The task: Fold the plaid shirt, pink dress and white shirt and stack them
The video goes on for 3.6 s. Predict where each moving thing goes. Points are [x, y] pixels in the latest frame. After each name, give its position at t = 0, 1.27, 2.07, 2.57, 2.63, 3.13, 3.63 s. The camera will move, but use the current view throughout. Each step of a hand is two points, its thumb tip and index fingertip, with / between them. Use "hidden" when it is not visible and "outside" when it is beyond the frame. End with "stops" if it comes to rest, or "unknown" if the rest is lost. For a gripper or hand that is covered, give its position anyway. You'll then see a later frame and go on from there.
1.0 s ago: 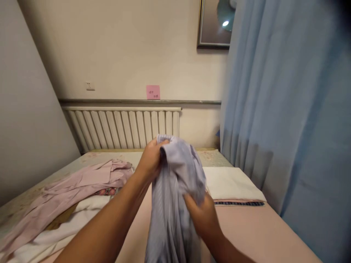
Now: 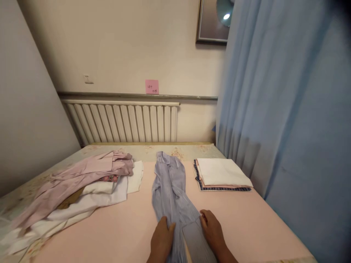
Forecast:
light blue striped shirt: [173, 199] [166, 193] [165, 195] stops
left hand: [171, 223]/[167, 219] [125, 211]/[126, 212] [159, 249]/[160, 223] [158, 237]/[160, 229] [159, 238]/[161, 230] [156, 232]/[156, 226] [156, 224]/[155, 221]
right hand: [203, 216]/[200, 214] [203, 215]/[200, 214] [203, 216]/[200, 215] [203, 216]/[200, 215] [203, 217]/[200, 215] [201, 212]/[199, 214] [204, 209]/[202, 214]

